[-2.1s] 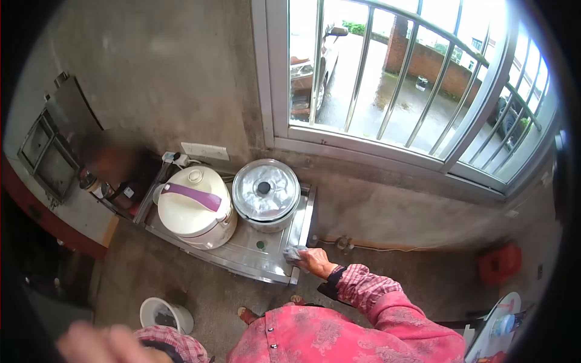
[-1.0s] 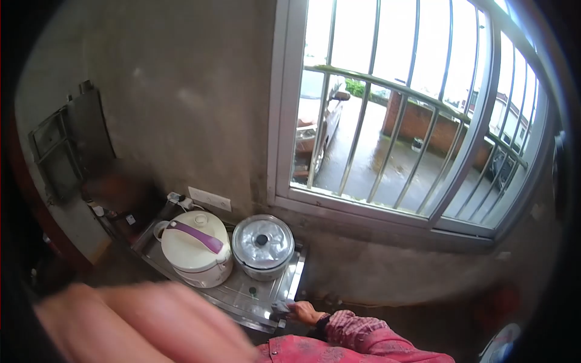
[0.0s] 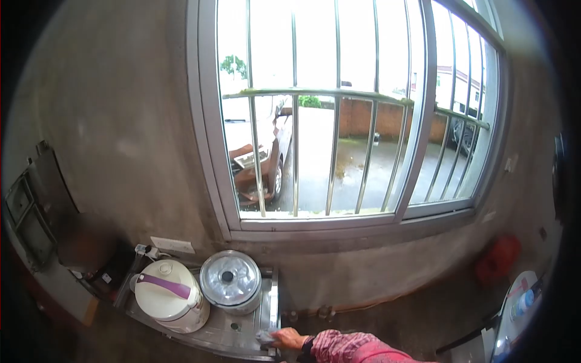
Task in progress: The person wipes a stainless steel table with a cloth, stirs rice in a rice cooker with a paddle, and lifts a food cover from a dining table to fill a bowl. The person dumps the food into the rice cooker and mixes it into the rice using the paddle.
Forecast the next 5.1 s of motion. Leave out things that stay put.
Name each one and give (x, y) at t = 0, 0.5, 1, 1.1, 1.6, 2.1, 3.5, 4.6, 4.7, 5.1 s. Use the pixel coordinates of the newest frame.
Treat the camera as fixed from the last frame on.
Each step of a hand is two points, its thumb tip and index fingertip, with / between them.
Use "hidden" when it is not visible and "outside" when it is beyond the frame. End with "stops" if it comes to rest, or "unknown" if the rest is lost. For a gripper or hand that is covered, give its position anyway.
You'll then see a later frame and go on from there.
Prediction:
grey cleaning cloth: (265, 338) (265, 338) (264, 338) (264, 337) (264, 338) (267, 338) (162, 342) (148, 315) (144, 313) (132, 315)
left hand: (105, 361)/(103, 323) (104, 339)/(108, 308) (92, 346)/(101, 317) (93, 349)/(102, 322) (104, 359)/(114, 335) unknown
right hand: (271, 342)/(272, 336) (272, 342)/(275, 338) (271, 342)/(272, 336) (270, 345)/(276, 340) (271, 344)/(275, 338) (272, 344)/(274, 338) (161, 342)/(166, 340) (146, 310)/(154, 315) (140, 307)/(148, 312) (131, 312)/(137, 312)

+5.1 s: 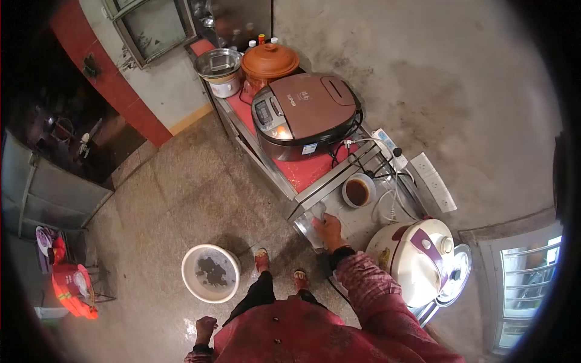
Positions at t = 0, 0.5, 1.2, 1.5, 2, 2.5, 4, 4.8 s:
grey cleaning cloth: (311, 221) (316, 217) (319, 225) (316, 244) (330, 217) (320, 230) (334, 221) (332, 211)
left hand: (214, 319)/(216, 320) (222, 327)/(223, 327) (230, 330)/(231, 330) (238, 337)/(235, 337) (228, 328)/(227, 329) (219, 319)/(219, 321) (281, 136)/(278, 98) (275, 135)/(276, 104)
right hand: (315, 218)/(322, 219) (310, 218)/(320, 218) (320, 233)/(327, 229) (318, 255)/(323, 249) (333, 221)/(339, 216) (329, 230)/(335, 225) (330, 231)/(335, 223) (334, 219)/(343, 217)

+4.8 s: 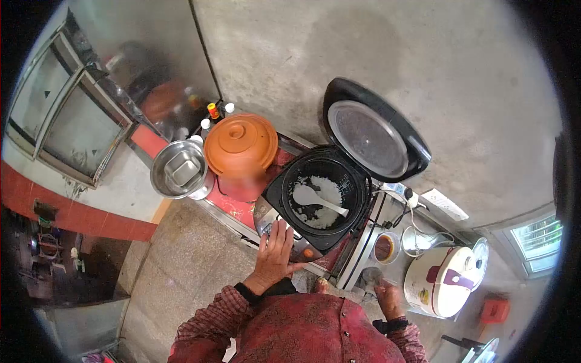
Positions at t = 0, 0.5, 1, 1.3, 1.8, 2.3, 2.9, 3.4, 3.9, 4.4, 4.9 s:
white rice paddle: (314, 199) (314, 199) (314, 197) (310, 197) (311, 200) (337, 182) (334, 189) (321, 214) (337, 197) (313, 218) (337, 191)
cooked white rice: (320, 203) (320, 203) (320, 203) (320, 203) (320, 203) (314, 188) (318, 196) (310, 208) (305, 188) (304, 188) (308, 180)
left hand: (305, 261)/(289, 226) (305, 259)/(291, 226) (289, 208)/(275, 190) (284, 207)/(276, 190) (285, 207)/(276, 192) (288, 206)/(284, 187) (288, 209)/(286, 193) (288, 209)/(286, 194) stops
right hand: (376, 287)/(381, 279) (384, 275)/(386, 269) (344, 205)/(344, 200) (330, 204)/(330, 197) (332, 210)/(334, 204) (349, 195)/(347, 190) (346, 201)/(345, 202) (337, 210)/(334, 211) (351, 203)/(349, 205) (324, 218)/(327, 224) (347, 198)/(345, 197)

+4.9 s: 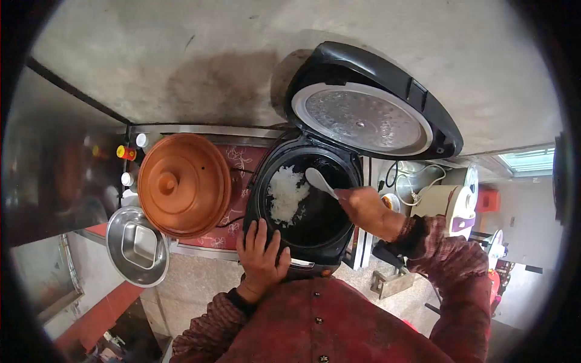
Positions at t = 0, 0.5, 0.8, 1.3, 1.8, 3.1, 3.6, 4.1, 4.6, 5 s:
white rice paddle: (321, 183) (300, 198) (306, 181) (294, 182) (293, 178) (316, 215) (328, 217) (334, 222) stops
cooked white rice: (287, 194) (283, 199) (287, 204) (290, 211) stops
left hand: (285, 247)/(276, 231) (285, 246)/(276, 230) (284, 247)/(276, 231) (284, 247)/(276, 231) (283, 247)/(276, 231) (282, 246)/(275, 232) (287, 247)/(276, 232) (277, 258)/(266, 250) (347, 289)/(345, 284) (385, 288)/(388, 283)
right hand: (341, 197)/(337, 193) (314, 207)/(308, 202) (329, 201)/(323, 193) (322, 203)/(312, 192) (322, 198)/(313, 190) (334, 214)/(336, 213) (345, 228)/(344, 213) (368, 234)/(374, 215) (384, 291)/(383, 285) (368, 321)/(365, 321)

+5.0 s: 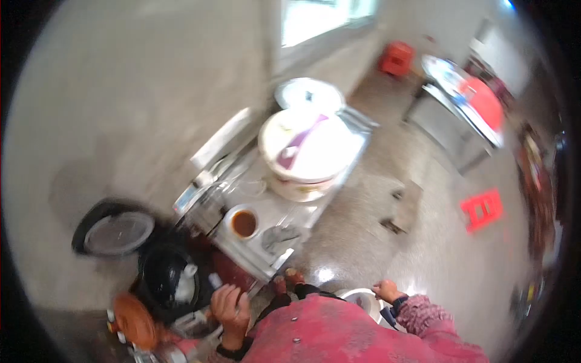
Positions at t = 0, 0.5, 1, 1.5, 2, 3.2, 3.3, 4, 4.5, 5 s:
left hand: (243, 293)/(238, 289) (275, 276)/(274, 274) (385, 219)/(383, 219) (435, 193)/(435, 191) (438, 177)/(437, 174) (489, 167)/(488, 164) (492, 158)/(492, 156) (496, 133)/(496, 130) (489, 125)/(489, 124) (489, 125)/(489, 125)
right hand: (373, 287)/(374, 288) (369, 319)/(370, 318) (400, 288)/(399, 288) (434, 243)/(431, 244) (436, 277)/(435, 280) (493, 207)/(491, 209) (493, 207)/(491, 210) (496, 201)/(496, 204) (504, 157)/(503, 158) (501, 147)/(500, 149)

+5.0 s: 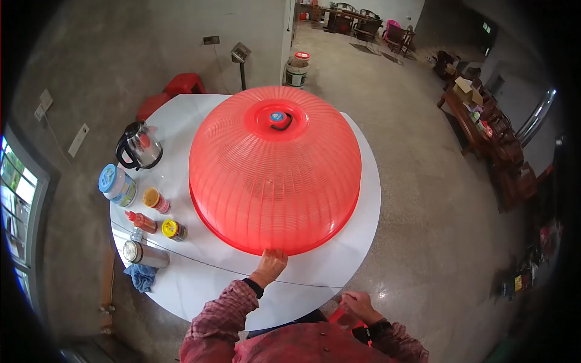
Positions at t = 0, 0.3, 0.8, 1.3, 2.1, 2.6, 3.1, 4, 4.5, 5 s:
red mesh food cover: (275, 169) (277, 149) (280, 113) (276, 97) (278, 164) (276, 168) (271, 101) (268, 101) (268, 134) (265, 171)
small steel bowl of leftovers: hidden hidden (313, 185) (345, 221) (365, 264) (359, 274) (356, 285) (357, 279) (356, 281) (354, 286)
left hand: (280, 256)/(280, 254) (280, 235)/(280, 235) (269, 170)/(272, 170) (261, 142)/(265, 138) (274, 250)/(274, 248) (279, 252)/(279, 249) (264, 163)/(263, 158) (257, 157)/(251, 155) (261, 207)/(262, 206) (265, 251)/(265, 251)
right hand: (345, 293)/(343, 294) (336, 235)/(333, 240) (321, 186)/(319, 187) (354, 224)/(353, 227) (377, 264)/(375, 266) (372, 273)/(370, 276) (370, 285)/(368, 288) (371, 278)/(369, 281) (369, 279)/(367, 283) (367, 286)/(365, 288)

